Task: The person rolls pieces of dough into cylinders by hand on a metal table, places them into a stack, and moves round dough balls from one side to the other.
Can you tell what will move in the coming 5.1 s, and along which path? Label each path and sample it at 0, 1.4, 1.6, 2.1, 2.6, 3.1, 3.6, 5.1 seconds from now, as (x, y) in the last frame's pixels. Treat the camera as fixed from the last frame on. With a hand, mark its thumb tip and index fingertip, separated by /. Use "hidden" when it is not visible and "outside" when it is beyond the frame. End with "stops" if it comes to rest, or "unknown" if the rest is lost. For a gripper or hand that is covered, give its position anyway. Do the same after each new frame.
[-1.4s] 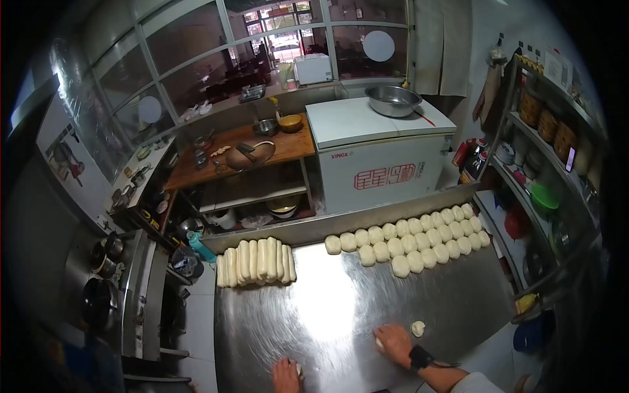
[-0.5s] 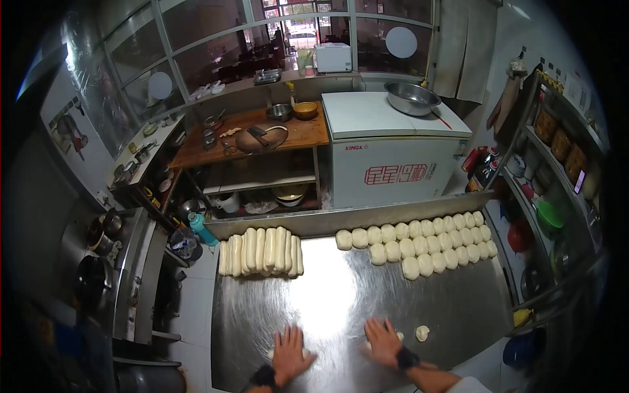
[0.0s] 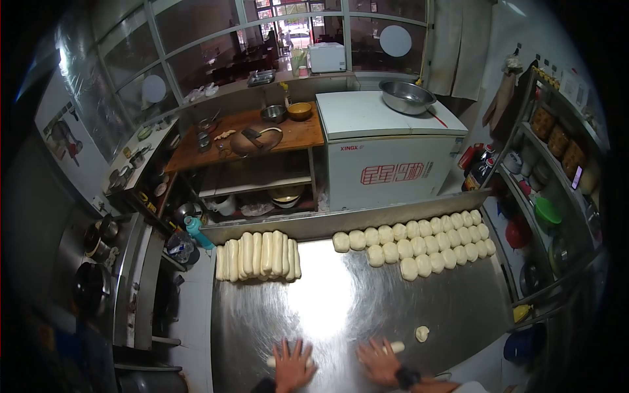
dough piece: (387, 349) (306, 255) (307, 260) stops
dough piece: (290, 362) (283, 352) (275, 321) (299, 252) stops
dough piece: (341, 242) (341, 242) (341, 242) (341, 242) (341, 242) (334, 248) (298, 349) (285, 348)
dough piece: (357, 240) (357, 240) (357, 240) (357, 240) (355, 238) (341, 247) (340, 349) (365, 342)
left hand: (317, 367)/(308, 346) (288, 358)/(283, 350) (280, 327)/(275, 319) (311, 334)/(302, 315) (301, 354)/(294, 338) (301, 348)/(294, 335) (310, 351)/(295, 338) (319, 336)/(306, 315)
right hand: (360, 371)/(358, 351) (296, 249)/(307, 246) (303, 258)/(312, 257) (292, 253)/(302, 243) (348, 239)/(359, 235) (331, 253)/(342, 246) (329, 355)/(334, 342) (350, 334)/(361, 312)

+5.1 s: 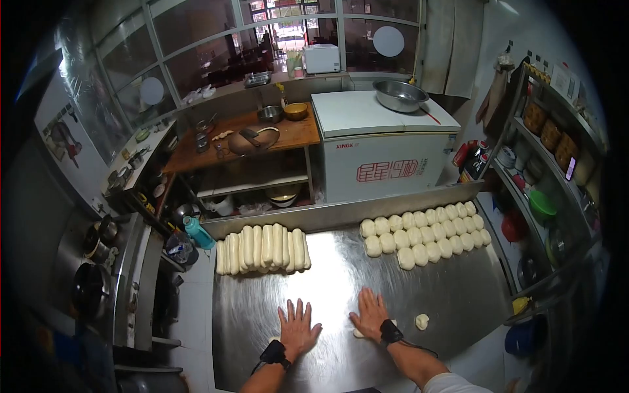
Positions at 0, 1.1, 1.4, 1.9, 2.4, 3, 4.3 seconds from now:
dough piece: (287, 340) (282, 347) (284, 357) (297, 277) (300, 248) stops
dough piece: (366, 331) (376, 332) (307, 251) stops
dough piece: (406, 258) (406, 258) (406, 258) (406, 258) (406, 258) (395, 269) (382, 343)
dough piece: (374, 246) (374, 246) (374, 246) (374, 246) (374, 246) (374, 246) (311, 356)
left hand: (320, 326)/(307, 306) (290, 345)/(275, 328) (290, 363)/(286, 352) (291, 300)/(275, 278) (309, 334)/(300, 314) (366, 263)/(354, 257) (326, 357)/(303, 335)
right hand: (351, 323)/(361, 301) (366, 340)/(368, 329) (298, 238)/(307, 242) (281, 274)/(287, 262) (340, 267)/(347, 260) (395, 270)/(396, 265) (377, 355)/(379, 330)

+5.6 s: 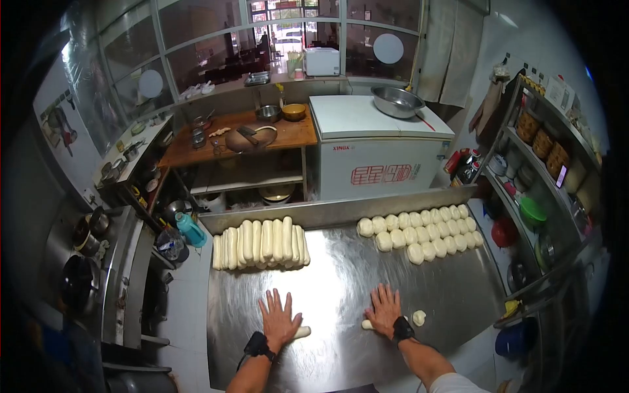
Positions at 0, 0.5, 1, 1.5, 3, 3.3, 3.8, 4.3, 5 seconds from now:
dough piece: (378, 324) (385, 344) (324, 241) (315, 246) stops
dough piece: (293, 333) (285, 335) (291, 351) (316, 277) (309, 243) stops
dough piece: (365, 228) (365, 228) (365, 228) (365, 228) (357, 233) (316, 318) (285, 356) (276, 365) (290, 328)
dough piece: (378, 225) (378, 225) (378, 225) (378, 225) (365, 230) (333, 322) (383, 340) (390, 348) (375, 320)
left hand: (301, 314)/(288, 295) (289, 319)/(273, 301) (299, 357)/(291, 347) (322, 295)/(308, 276) (327, 332)/(322, 323) (321, 319)/(316, 314) (300, 367)/(284, 345) (304, 380)/(290, 356) (311, 310)/(297, 290)
right hand: (365, 318)/(372, 298) (382, 353)/(379, 337) (316, 233)/(323, 232) (314, 282)/(314, 277) (362, 237)/(360, 231) (329, 328)/(327, 313) (376, 344)/(382, 325) (382, 364)/(382, 347) (352, 312)/(359, 292)

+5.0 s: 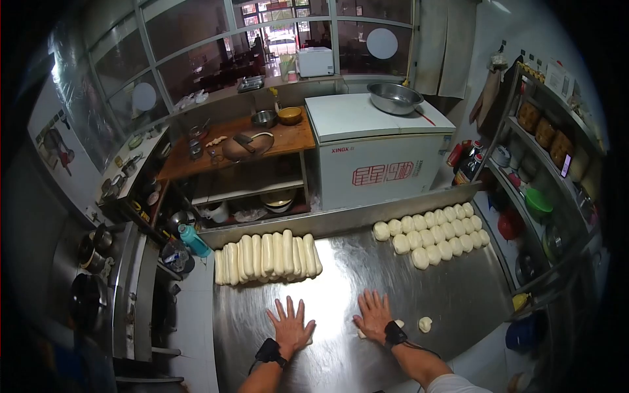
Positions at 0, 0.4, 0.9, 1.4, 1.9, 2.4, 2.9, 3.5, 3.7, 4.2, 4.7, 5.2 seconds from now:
dough piece: (295, 340) (280, 347) (278, 349) (281, 362) (309, 257) stops
dough piece: (380, 329) (386, 333) (385, 342) (311, 250) (314, 254) stops
dough piece: (420, 258) (420, 258) (420, 258) (420, 258) (420, 258) (420, 258) (417, 259) (458, 335) (437, 332) (411, 339) (383, 344) (387, 339)
dough piece: (401, 244) (401, 244) (401, 244) (401, 244) (401, 244) (401, 244) (401, 244) (403, 247) (389, 282) (352, 322) (312, 355) (305, 356)
left hand: (314, 322)/(300, 302) (294, 332)/(280, 312) (282, 337)/(264, 320) (292, 366)/(284, 359) (326, 323)/(304, 302) (331, 343)/(318, 325) (385, 280)/(373, 272) (406, 253)/(400, 252) (386, 287)/(382, 269) (317, 347)/(289, 330) (321, 341)/(295, 322) (331, 338)/(315, 316)
right hand: (356, 322)/(363, 302) (365, 329)/(368, 309) (381, 348)/(379, 337) (301, 251)/(309, 248) (302, 250)/(309, 239) (389, 269)/(395, 262) (414, 263)/(418, 254) (464, 331)/(456, 329) (439, 332)/(434, 324) (375, 337)/(381, 313) (375, 331)/(384, 310) (362, 335)/(371, 313)

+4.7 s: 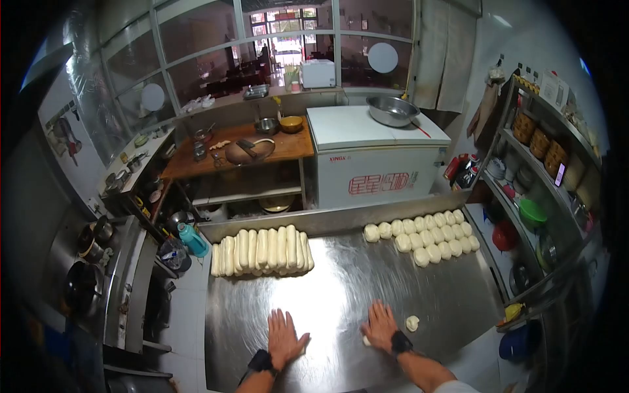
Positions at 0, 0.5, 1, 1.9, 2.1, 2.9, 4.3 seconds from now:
dough piece: (370, 340) (374, 335) (377, 333) (380, 357) (373, 350) (317, 253) (317, 253)
dough piece: (300, 348) (293, 348) (287, 349) (280, 355) (284, 365) (297, 312) (310, 251)
left hand: (309, 333)/(285, 313) (319, 330)/(304, 309) (298, 337)/(284, 317) (284, 344)/(266, 327) (291, 362)/(273, 346) (298, 311)/(296, 311) (332, 333)/(328, 325)
right hand: (362, 326)/(371, 306) (349, 330)/(359, 309) (356, 332)/(360, 313) (378, 364)/(372, 350) (364, 346)/(365, 339) (313, 282)/(317, 279) (366, 239)/(374, 232)

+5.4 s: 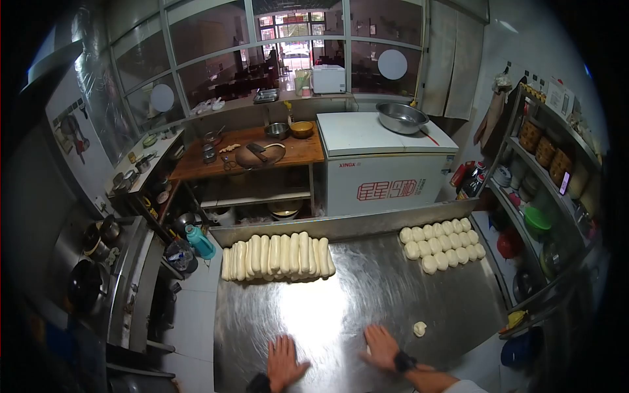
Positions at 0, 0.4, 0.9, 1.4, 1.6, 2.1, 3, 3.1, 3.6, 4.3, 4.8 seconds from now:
dough piece: hidden hidden (287, 349) (278, 357) (278, 380) (279, 376) (277, 338) (286, 324) (320, 251) (328, 257) (328, 257)
dough piece: (370, 349) (367, 339) (375, 339) (375, 343) (381, 363) (380, 359) (325, 253) stops
left hand: (309, 361)/(288, 339) (309, 342)/(290, 321) (316, 341)/(301, 319) (294, 346)/(278, 325) outside/(287, 374) (299, 385)/(285, 368) (285, 340)/(280, 338) (292, 329)/(287, 324) (340, 342)/(327, 323) (387, 337)/(379, 324) (402, 329)/(393, 321)
right hand: (361, 353)/(368, 330) (355, 329)/(364, 308) (347, 339)/(355, 317) (356, 341)/(359, 321) (367, 380)/(367, 360) (367, 379)/(368, 358) (314, 256)/(321, 253) (311, 281)/(315, 271) (307, 250)/(316, 245) (439, 260)/(446, 254) (427, 267)/(433, 258)

